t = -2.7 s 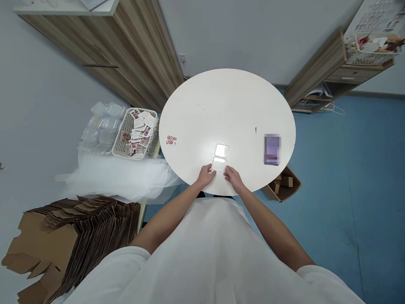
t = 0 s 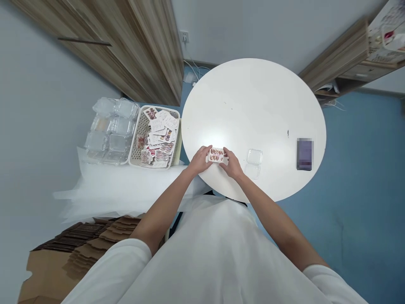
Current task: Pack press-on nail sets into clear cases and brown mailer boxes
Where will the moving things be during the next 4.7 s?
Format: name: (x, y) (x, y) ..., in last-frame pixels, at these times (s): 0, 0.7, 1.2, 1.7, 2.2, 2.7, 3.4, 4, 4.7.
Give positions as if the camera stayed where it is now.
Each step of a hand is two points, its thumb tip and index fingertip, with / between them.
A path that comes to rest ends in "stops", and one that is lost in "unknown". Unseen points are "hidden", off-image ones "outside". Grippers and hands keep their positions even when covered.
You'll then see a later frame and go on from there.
clear plastic hinged case: (253, 165) (253, 165) (253, 165) (253, 165) (252, 165) (255, 167) (273, 176) (276, 177) (275, 180)
card of red press-on nails: (216, 155) (253, 174) (251, 170) (251, 171) (252, 170) (255, 172) (273, 181) (275, 182) (277, 181)
left hand: (211, 162)/(213, 146) (247, 182)/(249, 168) (245, 177)/(248, 164) (245, 177)/(249, 163) (247, 177)/(244, 163) (249, 172)/(246, 163) (267, 181)/(263, 170) stops
right hand: (220, 164)/(223, 147) (255, 183)/(257, 169) (253, 178)/(254, 165) (254, 178)/(255, 165) (256, 178)/(261, 165) (266, 176)/(263, 166) (290, 172)/(279, 166) (292, 174)/(284, 165) (289, 180)/(285, 171)

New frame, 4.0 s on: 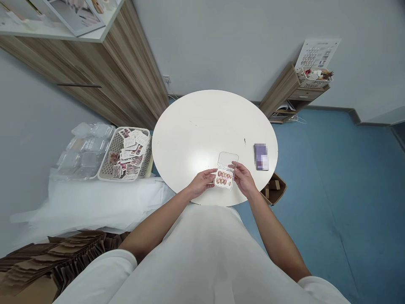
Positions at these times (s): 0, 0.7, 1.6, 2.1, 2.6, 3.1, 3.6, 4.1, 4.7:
clear plastic hinged case: (225, 174) (224, 176) (227, 178) (226, 177) (210, 174) (179, 167) (166, 164) (166, 161) (165, 156)
card of red press-on nails: (223, 178) (224, 176) (227, 178) (226, 177) (210, 174) (179, 167) (166, 165) (166, 162) (165, 157)
left hand: (215, 177)/(218, 171) (215, 175)/(218, 171) (223, 183)/(224, 182) (222, 183)/(216, 190) (204, 180)/(202, 171) (177, 174)/(174, 164) (165, 172)/(164, 163) (163, 170)/(161, 162) (163, 165)/(160, 157)
right hand: (235, 169)/(232, 163) (234, 174)/(232, 168) (234, 181)/(232, 175) (232, 182)/(230, 175) (215, 177)/(219, 168) (182, 170)/(187, 163) (167, 169)/(169, 168) (167, 168)/(174, 161) (164, 164)/(173, 154)

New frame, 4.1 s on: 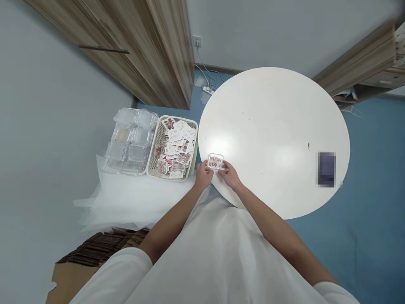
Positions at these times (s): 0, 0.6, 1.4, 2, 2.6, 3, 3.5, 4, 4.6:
card of red press-on nails: (215, 162) (214, 157) stops
white foam wrapping sheet: hidden hidden hidden (158, 179) (158, 179) (151, 182) (144, 190) (178, 173) (263, 165)
left hand: (212, 171)/(208, 161) (212, 165)/(206, 155) (225, 192)/(217, 183) (199, 215)/(188, 207) (194, 214)/(180, 204) (185, 211)/(162, 210) (191, 212)/(168, 204) (200, 201)/(179, 200) (254, 189)/(249, 175)
right hand: (219, 172)/(222, 161) (217, 167)/(223, 154) (245, 197)/(242, 187) (214, 211)/(209, 204) (181, 197)/(181, 186) (163, 205)/(162, 193) (154, 216)/(150, 203) (211, 183)/(210, 183) (297, 192)/(297, 187)

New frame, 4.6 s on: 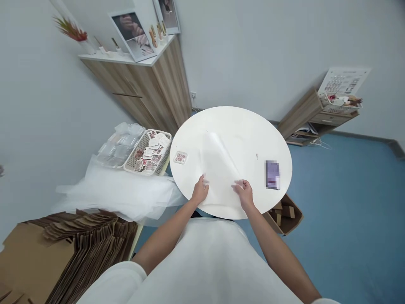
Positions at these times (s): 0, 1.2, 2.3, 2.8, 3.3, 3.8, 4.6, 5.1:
clear plastic hinged case: (180, 157) (180, 157) (180, 157) (186, 160) (217, 182) (221, 192) stops
card of red press-on nails: (180, 157) (180, 157) (180, 157) (186, 160) (217, 182) (221, 192) stops
left hand: (206, 185)/(204, 174) (210, 190)/(213, 182) (175, 162)/(173, 157) (180, 164)/(181, 160) (208, 186)/(211, 180) (214, 197)/(216, 190) (211, 202)/(218, 191) (212, 202)/(219, 190)
right hand: (236, 184)/(239, 182) (231, 192)/(234, 183) (189, 167)/(192, 161) (185, 167)/(189, 159) (223, 191)/(222, 184) (229, 204)/(224, 196) (224, 203)/(222, 190) (224, 201)/(222, 191)

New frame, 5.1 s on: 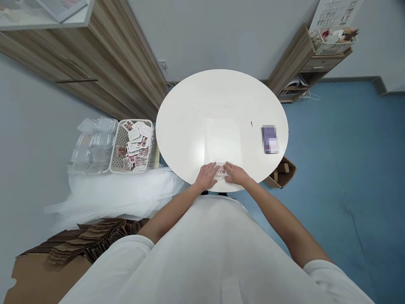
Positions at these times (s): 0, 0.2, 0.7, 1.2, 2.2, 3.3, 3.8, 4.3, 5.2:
white foam wrapping sheet: (221, 153) (221, 153) (220, 156) (218, 157) (216, 156) (219, 160) (217, 158) stops
left hand: (216, 181)/(219, 168) (213, 176)/(221, 170) (213, 182)/(219, 176) (212, 170)/(215, 170) (218, 179)/(219, 165) (215, 181)/(218, 174) (205, 166)/(204, 167) (200, 163)/(197, 164) (215, 179)/(221, 167)
right hand: (227, 178)/(223, 169) (227, 180)/(224, 168) (231, 182)/(225, 177) (227, 167)/(223, 167) (226, 164)/(223, 164) (224, 180)/(222, 175) (222, 162)/(222, 162) (236, 160)/(240, 154) (230, 164)/(233, 163)

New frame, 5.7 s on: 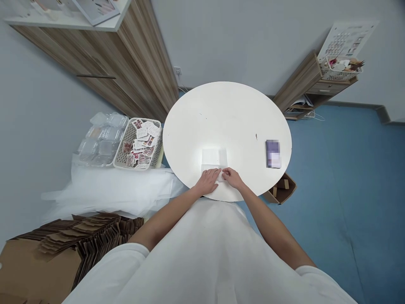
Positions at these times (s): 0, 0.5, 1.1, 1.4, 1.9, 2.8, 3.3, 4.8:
left hand: (217, 185)/(222, 172) (209, 181)/(204, 170) (206, 173)/(196, 171) (207, 173)/(199, 169) (209, 176)/(206, 178) (207, 172)/(204, 171) (217, 178)/(217, 174) (214, 179)/(219, 168)
right hand: (224, 175)/(223, 173) (222, 178)/(220, 168) (221, 181)/(219, 170) (220, 181)/(219, 170) (220, 181)/(220, 170) (221, 179)/(220, 168) (219, 179)/(217, 168) (222, 181)/(214, 172)

